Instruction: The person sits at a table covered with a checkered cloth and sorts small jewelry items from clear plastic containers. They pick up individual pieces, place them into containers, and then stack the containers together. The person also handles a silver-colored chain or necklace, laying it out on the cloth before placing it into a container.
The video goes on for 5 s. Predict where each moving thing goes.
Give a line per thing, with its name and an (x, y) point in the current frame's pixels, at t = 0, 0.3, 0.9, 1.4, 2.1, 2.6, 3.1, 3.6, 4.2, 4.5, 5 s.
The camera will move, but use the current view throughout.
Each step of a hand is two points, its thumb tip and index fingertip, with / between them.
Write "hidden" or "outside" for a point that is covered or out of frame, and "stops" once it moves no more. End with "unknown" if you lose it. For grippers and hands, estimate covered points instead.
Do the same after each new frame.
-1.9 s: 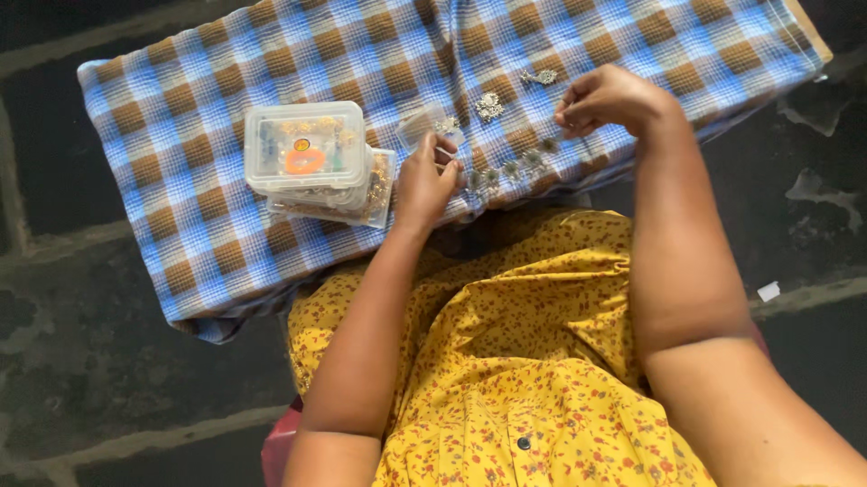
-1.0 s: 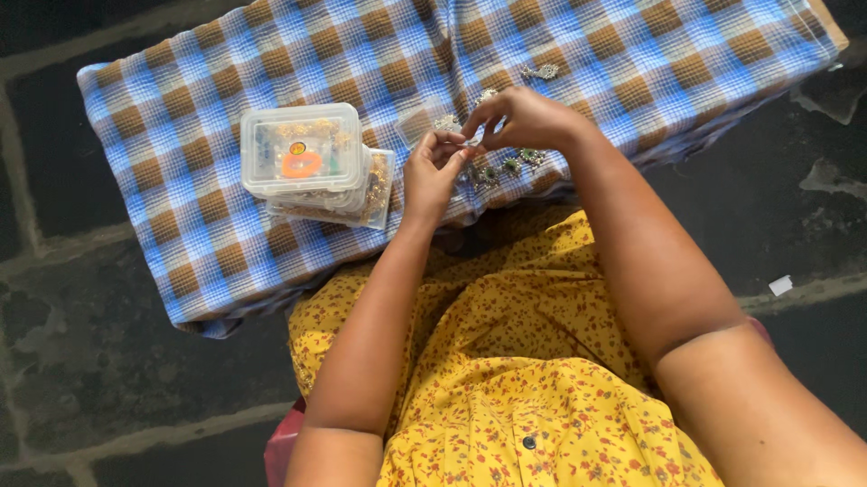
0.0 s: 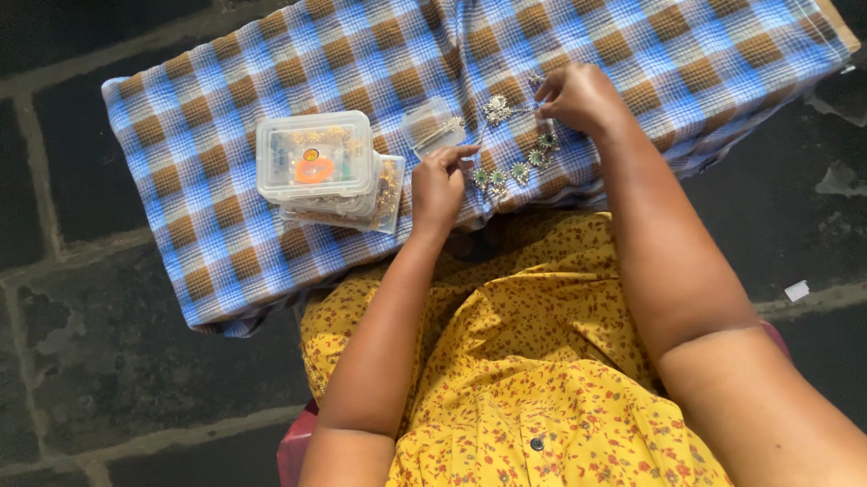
left hand: (458, 169)/(476, 148) (465, 151)/(465, 138) (469, 152)/(469, 122) (448, 164)/(454, 133) (430, 175)/(430, 146) (465, 185)/(454, 147) (463, 182)/(450, 175) (450, 150)/(443, 149) (453, 143)/(450, 135) (456, 144)/(457, 142) (450, 138)/(451, 139)
right hand: (538, 111)/(536, 102) (526, 115)/(529, 110) (515, 113)/(519, 111) (526, 93)/(529, 84) (557, 113)/(565, 99) (530, 132)/(538, 110) (533, 117)/(538, 109) (534, 117)/(534, 108) (531, 102)/(533, 104) (531, 100)/(532, 101) (516, 102)/(522, 102)

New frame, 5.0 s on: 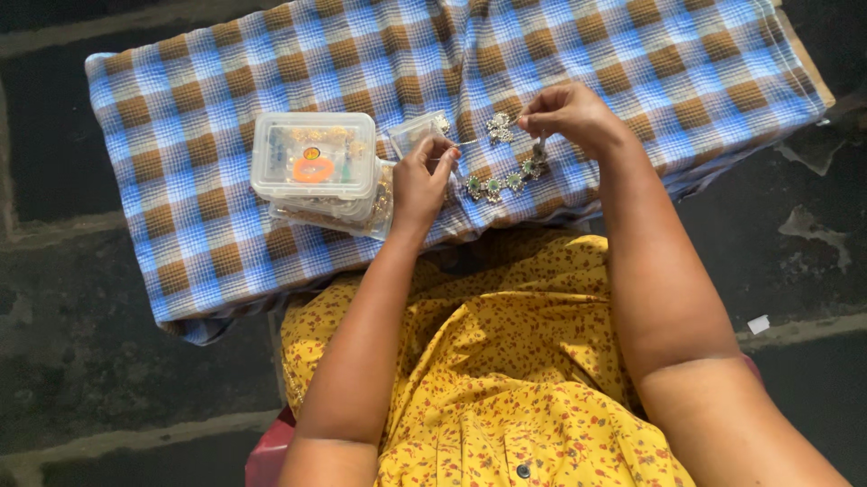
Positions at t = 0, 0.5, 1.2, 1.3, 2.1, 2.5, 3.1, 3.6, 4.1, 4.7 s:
silver necklace with green stones: (512, 180) (508, 184) (504, 178) (501, 179) (476, 143) (494, 143) (470, 165) (469, 178) stops
small clear plastic box: (417, 131) (417, 131) (417, 131) (417, 131) (416, 133) (457, 140) (476, 167) stops
left hand: (454, 150)/(453, 151) (467, 154)/(471, 152) (447, 154)/(444, 151) (454, 154)/(450, 153) (426, 145)/(421, 131) (436, 157)/(444, 135) (452, 163)/(465, 145) (454, 161)/(465, 141) (453, 167)/(464, 139) (471, 176)/(464, 140)
right hand: (521, 120)/(526, 121) (516, 131)/(517, 130) (529, 131)/(531, 127) (517, 131)/(518, 129) (500, 127)/(502, 123) (522, 105)/(521, 98) (496, 147)/(494, 141) (485, 162)/(476, 154) (505, 174)/(499, 153) (497, 153)/(490, 155)

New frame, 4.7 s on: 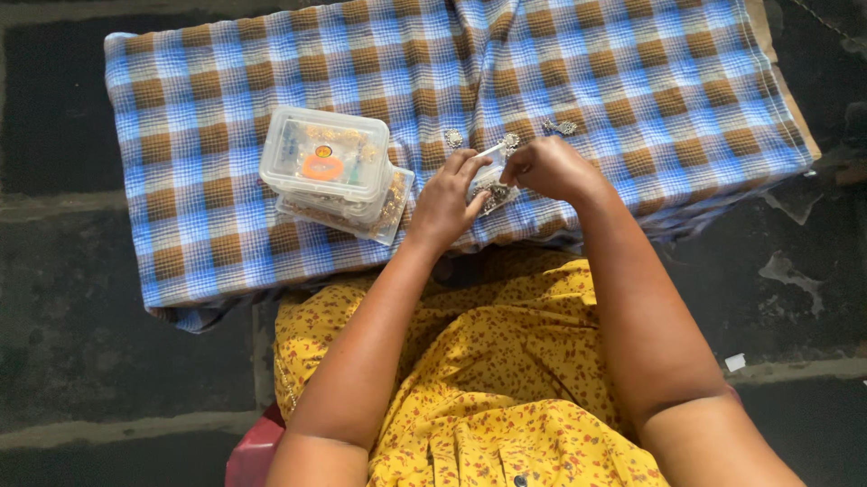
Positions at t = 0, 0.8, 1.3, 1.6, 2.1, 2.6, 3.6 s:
silver necklace with green stones: (497, 193) (485, 180) (485, 180) (485, 180) (485, 180) (485, 180) (487, 193)
silver pendant with short chain: (562, 127) (546, 136) (528, 142) (507, 158) (493, 169) hidden hidden
left hand: (489, 195)/(487, 160) (460, 177)/(469, 135) (475, 173)/(473, 130) (476, 171)/(480, 141) (477, 174)/(481, 162) (468, 180)/(477, 157) (468, 171)/(467, 163)
right hand: (514, 176)/(506, 177) (544, 139)/(548, 132) (543, 134)/(544, 126) (522, 147)/(517, 140) (502, 168)/(500, 157) (514, 164)/(501, 162) (522, 149)/(521, 145)

